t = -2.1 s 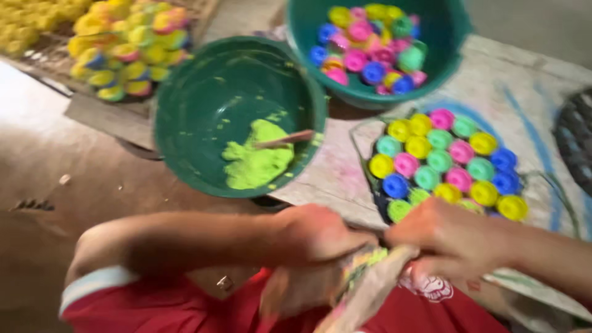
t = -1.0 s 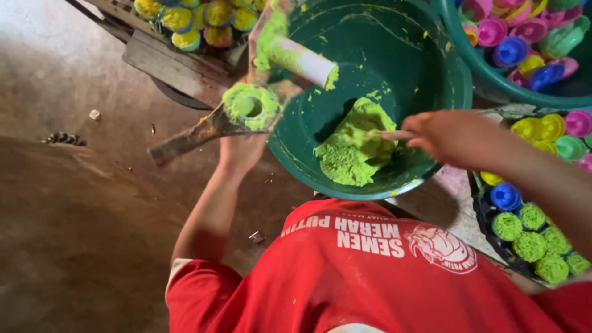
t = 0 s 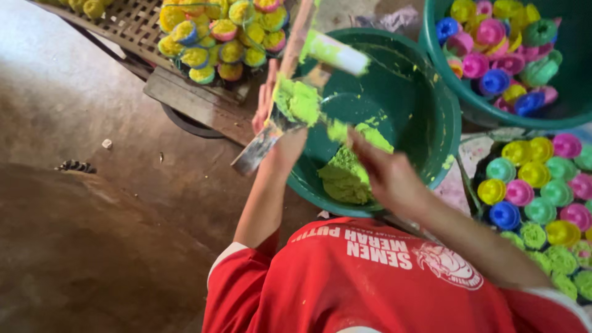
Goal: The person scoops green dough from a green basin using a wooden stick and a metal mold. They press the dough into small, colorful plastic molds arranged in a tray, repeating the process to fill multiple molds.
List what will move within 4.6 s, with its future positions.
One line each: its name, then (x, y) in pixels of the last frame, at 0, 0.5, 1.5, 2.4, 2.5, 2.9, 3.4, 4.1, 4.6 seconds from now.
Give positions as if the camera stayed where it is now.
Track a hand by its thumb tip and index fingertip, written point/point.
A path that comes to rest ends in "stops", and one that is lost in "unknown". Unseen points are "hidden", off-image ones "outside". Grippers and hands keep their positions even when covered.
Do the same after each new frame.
wooden dough press with brass nozzle: (296, 102) (293, 94) (306, 128) (274, 103) (292, 101) (307, 98) (333, 104) outside outside
wooden stick: (379, 159) (364, 166) (434, 135) (432, 127) (379, 111) (374, 120) (429, 125) stops
left hand: (301, 98)/(283, 69) (309, 98)/(293, 68) (310, 139)/(307, 102) (301, 98)/(287, 69) (290, 88)/(275, 55) (317, 100)/(307, 65) (342, 144)/(345, 118) (575, 284)/(591, 262) outside
right hand: (369, 162)/(354, 119) (361, 160)/(351, 137) (420, 145)/(409, 132) (410, 144)/(396, 118) (373, 126)/(364, 96) (369, 137)/(363, 117) (416, 136)/(409, 96) outside outside

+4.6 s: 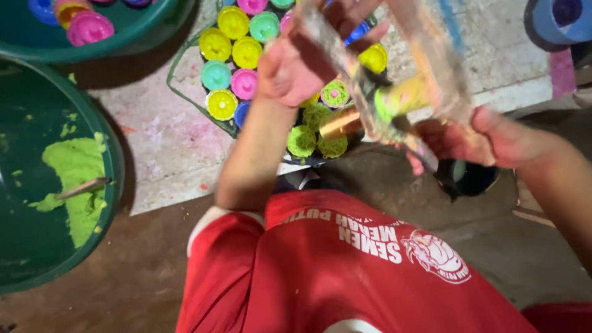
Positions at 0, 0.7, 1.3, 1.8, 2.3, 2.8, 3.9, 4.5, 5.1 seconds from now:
wooden dough press with brass nozzle: (393, 100) (364, 69) (368, 65) (377, 56) (423, 39) (444, 41) (316, 65) (315, 63) (331, 51)
left hand: (298, 67)/(362, 1) outside outside outside/(342, 3) (319, 97)/(330, 75) (322, 92)/(324, 91) (235, 25)/(248, 30) (238, 14)/(251, 24) outside/(267, 10)
right hand: (478, 118)/(401, 128) (403, 86)/(402, 116) (409, 76)/(402, 111) (416, 71)/(393, 96) (455, 68)/(418, 79) (483, 81)/(432, 76) (346, 76)/(364, 99) (348, 71)/(364, 96) (364, 59)/(377, 84)

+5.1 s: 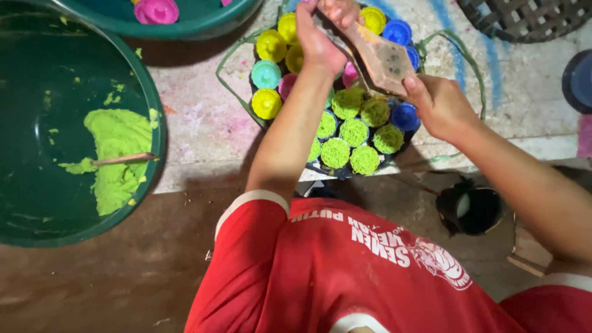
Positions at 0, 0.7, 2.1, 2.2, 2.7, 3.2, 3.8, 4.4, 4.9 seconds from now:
wooden dough press with brass nozzle: (379, 63) (413, 63) outside outside outside outside outside outside outside
wooden stick: (113, 161) (113, 161) (113, 161) (114, 155) (119, 121) (133, 131) (136, 139) outside (122, 202)
left hand: outside/(328, 9) (322, 131)/(329, 101) (10, 328)/(17, 279) outside outside outside outside outside outside
right hand: (410, 78)/(413, 105) (445, 84)/(425, 106) outside (46, 254)/(12, 220) (99, 151)/(104, 142) (87, 169)/(83, 151) (73, 191)/(73, 183) outside (119, 204)/(107, 193)

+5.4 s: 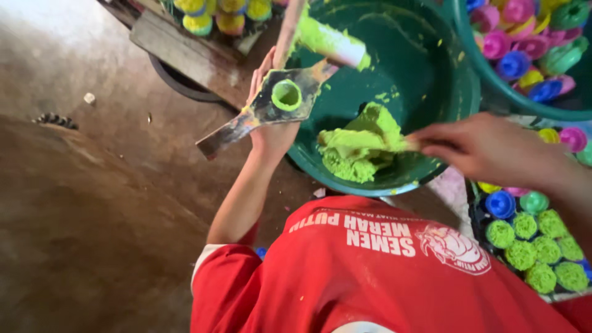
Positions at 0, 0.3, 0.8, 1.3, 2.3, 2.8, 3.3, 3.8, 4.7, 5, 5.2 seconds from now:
wooden dough press with brass nozzle: (287, 94) (321, 109) (307, 89) (329, 109) (334, 119) (326, 115) (314, 105) (329, 103) (316, 69) (254, 44) (429, 140)
wooden stick: (439, 143) (466, 95) (474, 108) (497, 97) (441, 124) (449, 129) (459, 131) (432, 126) (379, 118) (365, 145) (361, 131)
left hand: (311, 93)/(291, 63) (339, 119)/(341, 85) (323, 102)/(321, 81) (357, 117)/(347, 82) (347, 137)/(351, 95) (337, 130)/(340, 87) (332, 108)/(320, 62) (342, 110)/(342, 81) (336, 73)/(313, 26) (287, 62)/(279, 43) (402, 171)/(416, 157)
right hand: (423, 156)/(412, 141) (459, 112)/(451, 97) (466, 116)/(440, 103) (456, 107)/(443, 104) (398, 143)/(395, 136) (412, 140)/(405, 130) (431, 138)/(420, 117) (394, 121)/(392, 105) (382, 123)/(380, 94) (378, 156)/(379, 117) (590, 129)/(589, 45)

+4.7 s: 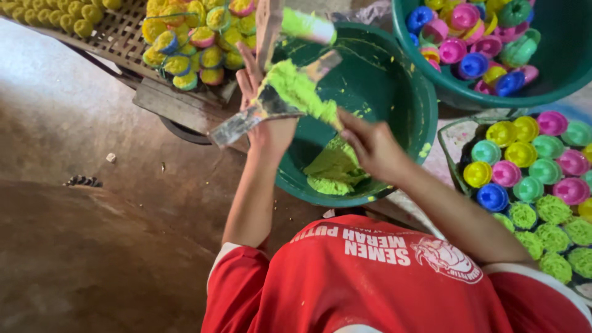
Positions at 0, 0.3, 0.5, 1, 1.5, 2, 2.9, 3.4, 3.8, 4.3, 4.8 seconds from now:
wooden dough press with brass nozzle: (279, 94) (220, 83) (388, 143) (523, 237) outside outside outside (564, 258) (581, 248) (578, 211) (571, 206)
wooden stick: (350, 128) (344, 154) (339, 142) (325, 109) stops
round tray of colorful molds: (541, 194) (541, 194) (541, 194) (541, 194) (541, 194) (525, 175) (549, 180) stops
left hand: (300, 94)/(267, 58) (253, 92)/(244, 77) (376, 175)/(389, 159) (502, 245)/(515, 223) (591, 240)/outside (419, 137)/(424, 132) (530, 135)/(533, 129) outside outside (579, 123)/outside (575, 118)/outside
right hand: (346, 134)/(338, 108) (352, 165)/(346, 128) (513, 113)/(505, 34) outside outside outside outside/(561, 249) outside outside outside/(550, 269) outside/(546, 263)

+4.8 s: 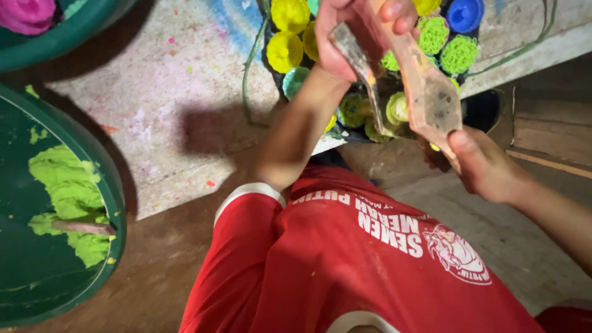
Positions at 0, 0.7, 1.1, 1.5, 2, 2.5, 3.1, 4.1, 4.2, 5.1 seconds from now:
wooden dough press with brass nozzle: (409, 105) (417, 94) (431, 93) (398, 109) (372, 109) (372, 108) (378, 94) (404, 66) (414, 64) (358, 54)
left hand: outside/(381, 1) outside (365, 62)/(368, 45) (308, 35)/(356, 7) (288, 19)/(318, 30) (298, 13)/(323, 27) outside/(325, 16) (318, 103)/(316, 60) (310, 115)/(325, 79) outside/(293, 3)
right hand: (458, 135)/(422, 151) (462, 123)/(429, 140) (479, 135)/(434, 131) (455, 133)/(409, 145) (420, 119)/(398, 144) (409, 119)/(396, 151) (414, 115)/(402, 141) (448, 98)/(410, 107) (455, 94)/(415, 104) (394, 66)/(400, 82)

